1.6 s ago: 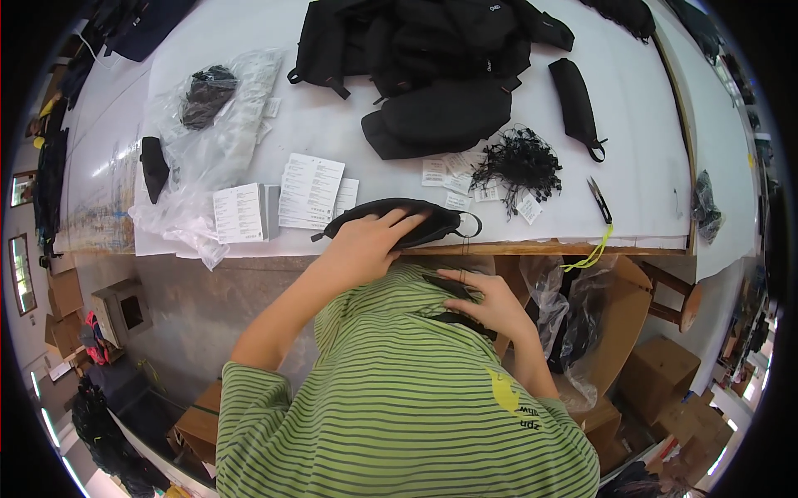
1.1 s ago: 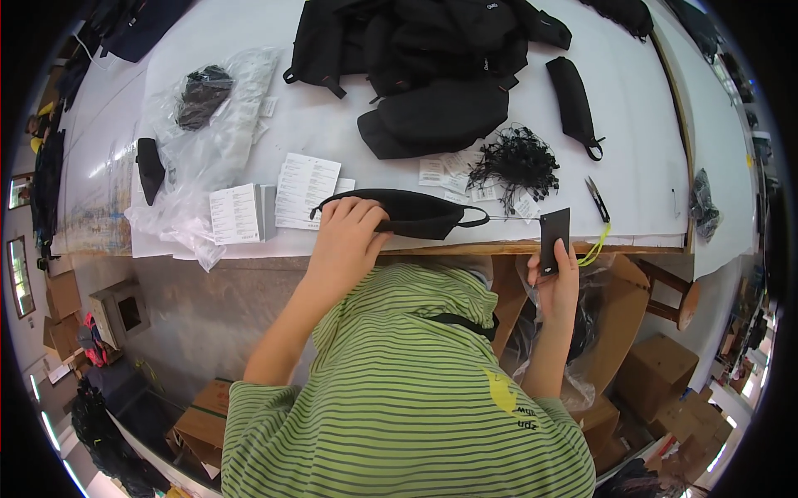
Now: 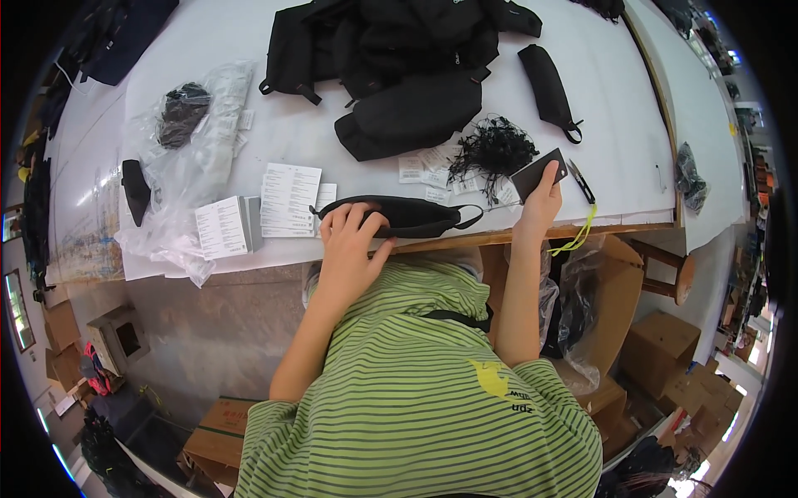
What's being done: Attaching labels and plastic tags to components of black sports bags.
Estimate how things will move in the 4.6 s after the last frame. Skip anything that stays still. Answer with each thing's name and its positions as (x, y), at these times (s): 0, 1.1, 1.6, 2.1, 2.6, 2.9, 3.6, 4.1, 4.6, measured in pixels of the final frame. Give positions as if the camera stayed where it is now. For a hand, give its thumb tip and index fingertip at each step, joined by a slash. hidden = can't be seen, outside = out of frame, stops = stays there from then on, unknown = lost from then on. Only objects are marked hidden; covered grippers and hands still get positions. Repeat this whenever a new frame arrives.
black zippered pouch: (397, 215) (391, 218) (389, 217) (402, 223) (403, 220) (392, 218) (385, 197) (378, 224) (401, 237)
black and white hang tag: (539, 176) (419, 215) hidden hidden hidden hidden hidden hidden hidden
left hand: (390, 241)/(384, 228) (382, 246)/(380, 230) (390, 243)/(391, 232) (419, 174)/(416, 165) (410, 196)/(403, 186) (387, 226)/(382, 203) (360, 207)/(319, 178) (381, 220)/(382, 197) (410, 237)/(411, 218)
right hand: (554, 161)/(532, 165) (438, 209)/(449, 212) (420, 246)/(427, 225) (427, 243)/(434, 231) (426, 237)/(433, 227) (427, 237)/(432, 220) (444, 212)/(449, 202) (415, 197)/(396, 177) (433, 173)/(438, 165)

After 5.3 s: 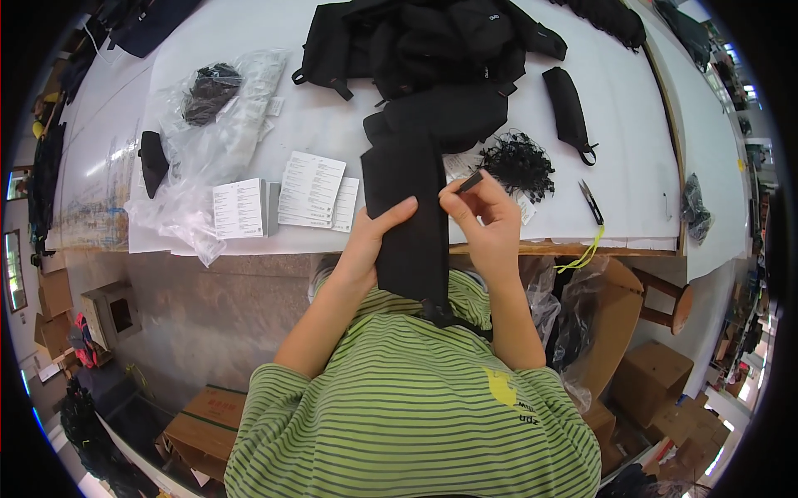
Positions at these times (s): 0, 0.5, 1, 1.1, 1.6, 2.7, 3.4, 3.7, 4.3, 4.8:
black zippered pouch: (408, 218) (371, 190) (398, 183) (403, 191) (446, 209) (589, 108) stops
black and white hang tag: hidden hidden hidden hidden hidden (379, 197) (374, 191) (410, 200) (413, 219) (423, 246)
thin black tag string: hidden hidden hidden hidden hidden hidden (554, 138) (502, 189) (439, 195) (445, 213)
left hand: (412, 201)/(415, 197) (356, 165)/(378, 171) (370, 184)/(391, 170) (370, 190)/(369, 171) (401, 200)/(394, 186) (360, 212)/(355, 206) (380, 199)/(379, 176) (407, 190)/(403, 164) (430, 214)/(433, 189) (436, 215)/(441, 207)
right hand: (438, 202)/(444, 199) (415, 248)/(418, 239) (435, 236)/(441, 204) (449, 230)/(453, 203) (506, 218)/(507, 202) (476, 175)/(479, 171) (560, 136)/(567, 135) (506, 193)/(509, 191) (440, 202)/(446, 195) (447, 218)/(445, 216)

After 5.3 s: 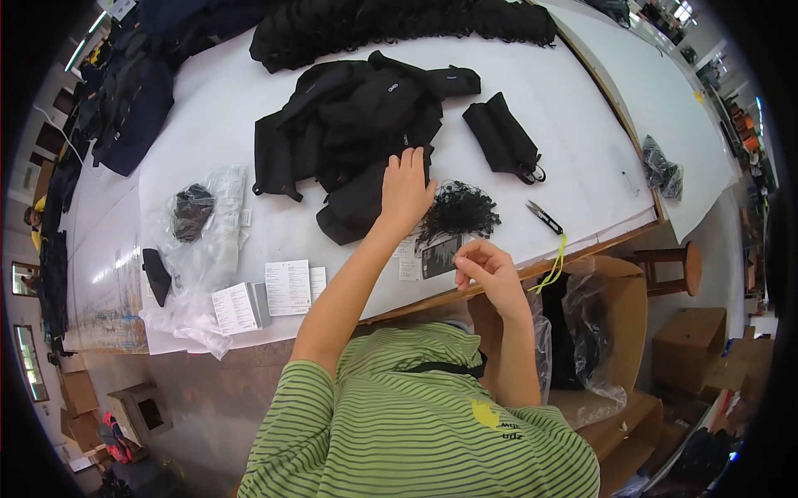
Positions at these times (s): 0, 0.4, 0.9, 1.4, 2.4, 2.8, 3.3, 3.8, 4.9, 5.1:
black zippered pouch: (374, 195) (368, 221) (353, 244) (352, 252) (351, 240) stops
black and white hang tag: (440, 258) (449, 252) hidden hidden (389, 271) (396, 272) (403, 284) (395, 307) (394, 324) (387, 307)
thin black tag string: (456, 259) (458, 256) (364, 309) (369, 309) (397, 293) (390, 300) (383, 306) (382, 310) (383, 293) (377, 293)
left hand: (433, 179)/(422, 154) (424, 242)/(423, 227) (364, 317)/(357, 309) (359, 312)/(356, 303) (386, 303)/(373, 286) (387, 306)/(381, 281) (377, 300)/(381, 292) (368, 307)/(374, 305) (379, 297)/(376, 290) (359, 292)/(354, 285)
right hand: (460, 259)/(458, 260) (453, 261)/(454, 260) (375, 312)/(374, 304) (376, 313)/(374, 306) (405, 283)/(402, 285) (401, 295)/(401, 298) (397, 333)/(402, 331) (396, 304)/(390, 281) (386, 296)/(387, 286) (396, 288)/(398, 279)

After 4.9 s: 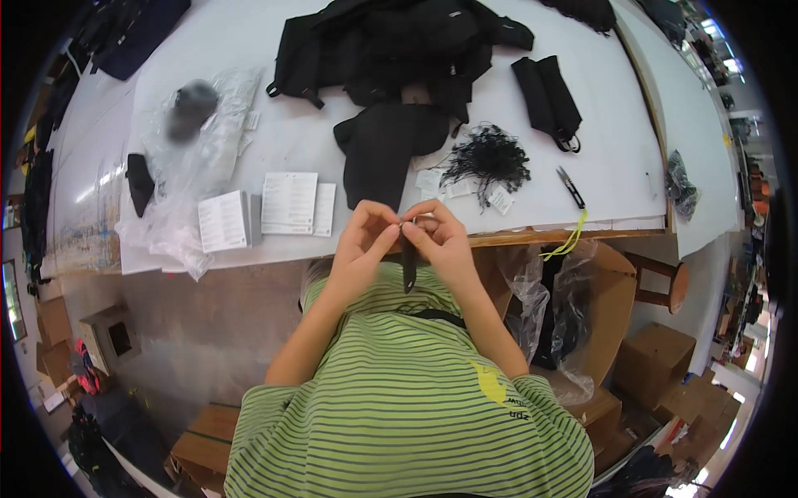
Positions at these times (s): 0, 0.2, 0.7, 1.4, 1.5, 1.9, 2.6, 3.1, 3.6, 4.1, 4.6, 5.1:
black and white hang tag: (409, 261) (404, 241) (414, 230) (407, 255) (405, 251) (403, 249) (417, 247) (418, 246) (416, 252) (414, 258) (411, 236) (423, 225)
thin black tag string: (401, 224) (396, 223) (448, 218) (390, 241) (387, 241) (385, 237) (434, 244) (434, 236) (387, 237) (365, 236) (402, 244) (410, 248)
left hand: (398, 227)/(395, 219) (375, 219)/(370, 209) (363, 207)/(358, 198) unknown
right hand: (405, 228)/(406, 217) (418, 221)/(421, 211) (499, 210)/(496, 200) (421, 242)/(429, 235) (406, 263)/(420, 247) (408, 261)/(416, 253) (454, 219)/(437, 223) (436, 234)/(437, 233) (406, 239)/(407, 234) (422, 229)/(411, 228) (427, 236)/(424, 229) (420, 239)/(420, 241)

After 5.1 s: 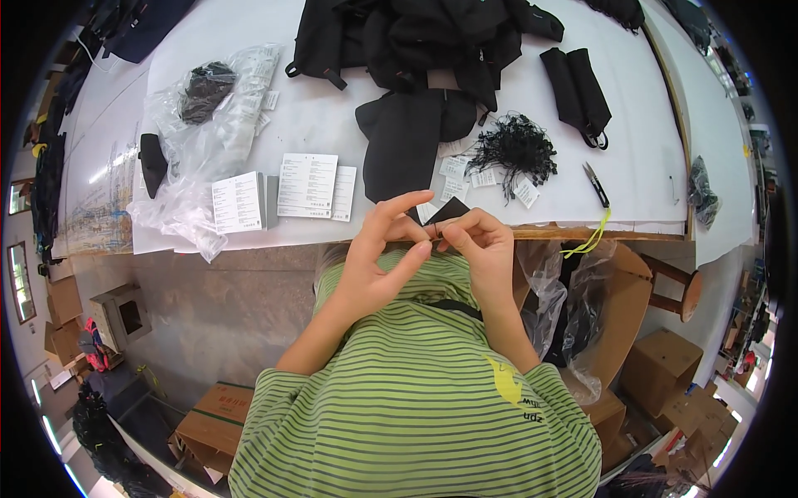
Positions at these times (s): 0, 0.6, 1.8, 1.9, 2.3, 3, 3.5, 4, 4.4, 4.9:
black zippered pouch: (403, 148) (402, 151) (427, 175) (426, 179) (424, 176) (420, 181) (412, 174) (425, 210) (436, 236) (437, 194)
black and white hang tag: (449, 214) (432, 244) (496, 236) (496, 234) (495, 213) (483, 172) (548, 219) (563, 194) (545, 189) (455, 190)
thin black tag string: (435, 238) (434, 258) (514, 227) (513, 228) (515, 223) hidden hidden hidden hidden hidden
left hand: (427, 249)/(423, 195) (429, 262)/(430, 205) (407, 189)/(410, 178) (405, 191)/(409, 179) (404, 184)/(407, 173) (406, 209)/(406, 197) (393, 193)/(392, 181) (407, 228)/(407, 217) (415, 253)/(413, 240) (436, 228)/(440, 208)
right hand: (445, 229)/(445, 231) (437, 255)/(442, 256) (544, 217)/(538, 225) (543, 217)/(539, 225) (544, 220)/(538, 222) (474, 194)/(504, 171) (568, 220)/(566, 203) (570, 188)/(558, 193) (551, 181)/(537, 187) (466, 199)/(476, 197)

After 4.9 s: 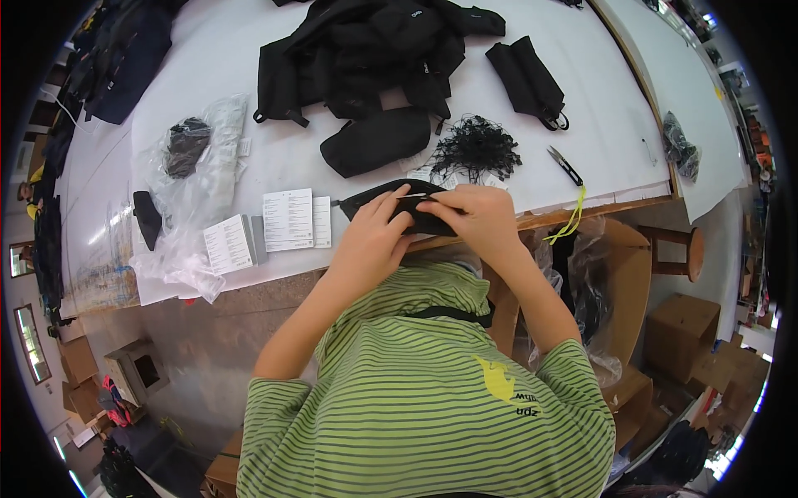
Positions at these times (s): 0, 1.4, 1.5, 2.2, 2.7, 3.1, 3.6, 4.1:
black zippered pouch: (401, 207) (401, 219) (400, 220) (416, 224) (378, 189) (395, 235) (380, 219) (342, 194)
left hand: (408, 238)/(408, 219) (408, 167)/(412, 154) (406, 165)/(408, 155) (396, 218)/(392, 207) (361, 201)/(338, 178) (399, 229)/(403, 210) (383, 209)/(388, 200) (324, 183)/(341, 175)
right hand: (429, 205)/(439, 202) (430, 236)/(441, 225) (430, 235)/(440, 225) (437, 228)/(443, 212) (437, 215)/(442, 209) (441, 181)/(413, 177) (411, 212)/(415, 206) (421, 229)/(431, 212)

